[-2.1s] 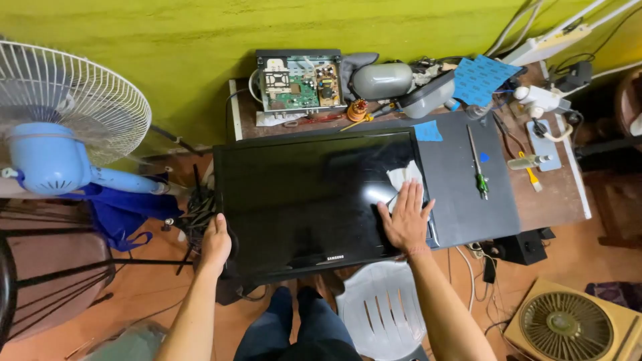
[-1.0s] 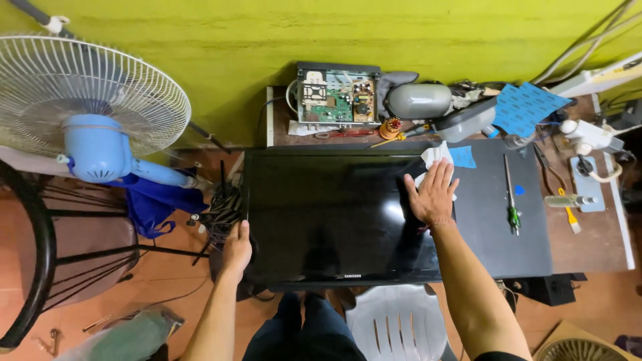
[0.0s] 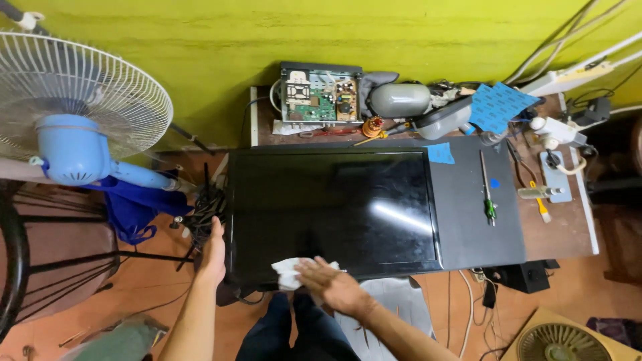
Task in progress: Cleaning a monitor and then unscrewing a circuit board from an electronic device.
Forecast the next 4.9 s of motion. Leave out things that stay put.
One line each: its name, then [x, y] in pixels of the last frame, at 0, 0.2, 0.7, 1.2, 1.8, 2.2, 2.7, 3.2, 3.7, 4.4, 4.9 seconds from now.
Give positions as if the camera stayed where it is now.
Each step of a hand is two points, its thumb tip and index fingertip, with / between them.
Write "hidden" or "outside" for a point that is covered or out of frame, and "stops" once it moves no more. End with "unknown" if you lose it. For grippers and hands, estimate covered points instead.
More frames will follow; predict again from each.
black Samsung monitor: [333, 214] [331, 213] [334, 214] [336, 215] [309, 222] [243, 233] [132, 250] [29, 268] outside [8, 238] [28, 233]
white cleaning tissue: [292, 273] [394, 242] [482, 233] [476, 227] stops
left hand: [213, 217]/[232, 220] [221, 217]/[226, 226] [229, 217]/[232, 223] [228, 218]/[231, 225] [155, 246]/[162, 246] [19, 311]/[45, 302] outside outside outside outside outside
right hand: [313, 285]/[295, 276] [406, 268]/[403, 244] [467, 205]/[464, 199] [436, 199]/[434, 218] [428, 204]/[415, 213] [352, 211]/[345, 213] [280, 250]/[284, 232] [113, 305]/[94, 285] outside outside outside

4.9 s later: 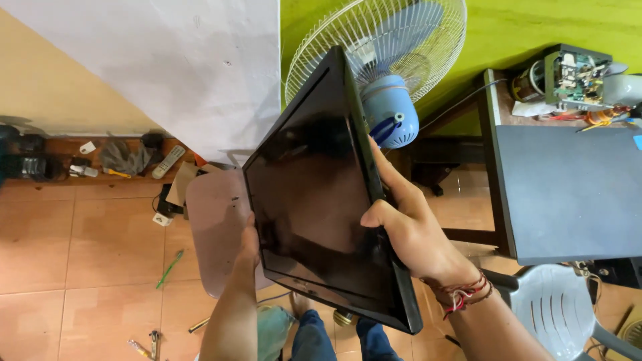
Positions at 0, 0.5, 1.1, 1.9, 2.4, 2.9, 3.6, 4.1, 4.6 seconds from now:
white cleaning tissue: outside outside outside outside outside outside [547, 205] [537, 212] [526, 221]
left hand: [251, 214]/[257, 217] [254, 214]/[257, 225] [253, 207]/[249, 218] [300, 242]/[285, 219] outside outside [611, 248]/[607, 226] [636, 244]/[624, 207] [629, 226]/[607, 205]
right hand: [372, 216]/[362, 138] [353, 218]/[341, 146] [349, 223]/[348, 154] [427, 211]/[395, 192] outside/[568, 196] outside outside outside/[637, 212] [629, 213]/outside

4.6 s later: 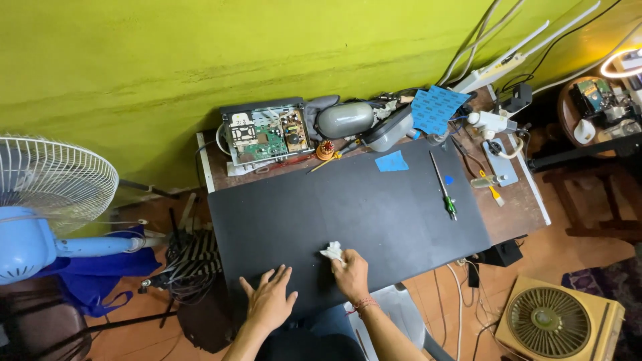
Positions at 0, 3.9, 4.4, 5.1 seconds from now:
left hand: [295, 292]/[289, 268] [362, 298]/[361, 299] [286, 193]/[279, 190] [274, 165]/[270, 167]
right hand: [337, 260]/[348, 267] [402, 277]/[418, 272] [337, 202]/[334, 203] [313, 158]/[307, 159]

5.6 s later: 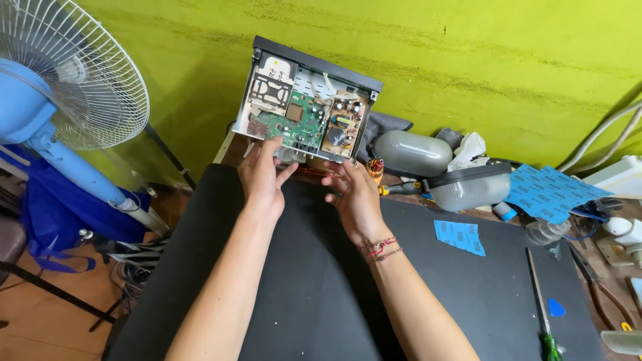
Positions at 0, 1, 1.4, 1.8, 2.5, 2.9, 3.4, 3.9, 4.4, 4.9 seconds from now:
open set-top box with circuit boards: [306, 102] [375, 242] [385, 235] [398, 235] [396, 230] [404, 231] [402, 229] [388, 246] [393, 281] [409, 237]
left hand: [281, 142]/[276, 143] [341, 200]/[339, 215] [344, 212]/[348, 208] [357, 221]/[361, 204] [364, 240]/[365, 203] [356, 228]/[362, 198] [352, 221]/[358, 205] [356, 219]/[354, 220] [372, 244]/[365, 249] [321, 197]/[343, 208]
right hand: [346, 163]/[337, 162] [424, 254]/[400, 236] [420, 248]/[409, 230] [426, 246]/[412, 224] [430, 235]/[412, 227] [427, 253]/[418, 236] [437, 239]/[427, 224] [438, 250]/[415, 234] [469, 273]/[427, 213] [459, 251]/[445, 211]

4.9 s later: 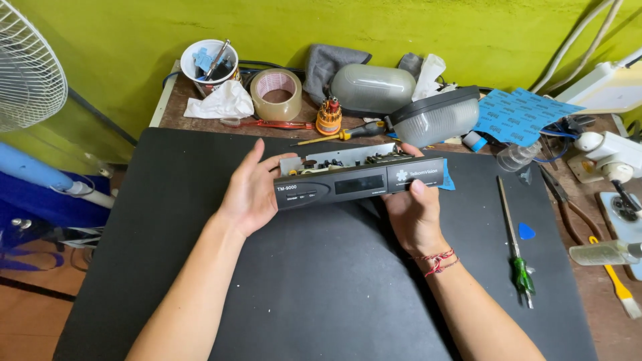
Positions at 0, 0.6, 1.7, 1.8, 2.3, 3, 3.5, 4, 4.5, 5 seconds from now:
open set-top box with circuit boards: [359, 176] [328, 170] [330, 162] [331, 160] [333, 160] [338, 173] [332, 165] [323, 150] [318, 151] [318, 152]
left hand: [260, 145]/[296, 157] [246, 200]/[260, 129] [234, 157]/[268, 137] [234, 160]/[269, 141] [241, 161]/[271, 137] [261, 194]/[265, 136] [240, 170]/[256, 129] [220, 137]/[268, 141] [211, 132]/[272, 148] [212, 131]/[275, 153]
right hand: [414, 183]/[402, 144] [386, 194]/[384, 140] [424, 178]/[393, 144] [424, 177]/[395, 146] [418, 174]/[381, 150] [430, 171]/[379, 151] [427, 177]/[385, 161] [401, 171]/[373, 167] [387, 170]/[371, 176] [387, 166]/[369, 175]

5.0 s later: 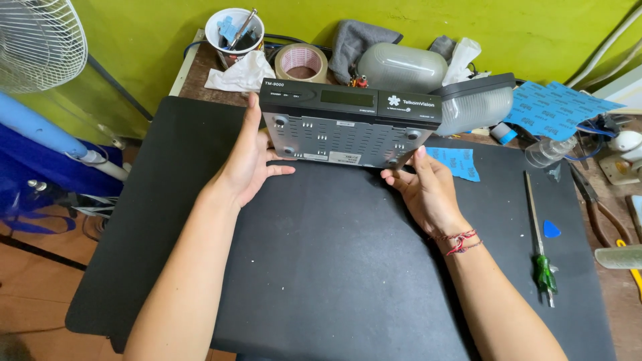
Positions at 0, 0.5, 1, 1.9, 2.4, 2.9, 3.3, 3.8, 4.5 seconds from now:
open set-top box with circuit boards: [349, 123] [347, 125] [349, 123] [352, 158] stops
left hand: [249, 87]/[304, 122] [245, 87]/[304, 128] [250, 90]/[303, 121] [284, 153]/[290, 115] [290, 135]/[300, 111] [295, 144]/[291, 110] [291, 145]/[288, 108] [290, 145]/[288, 107] [281, 144]/[280, 104]
right hand: [418, 144]/[396, 154] [418, 145]/[396, 158] [425, 145]/[396, 153] [420, 179]/[423, 131] [419, 182]/[421, 135] [416, 176]/[423, 135] [426, 163]/[429, 138] [425, 162]/[427, 139] [423, 162]/[410, 137]

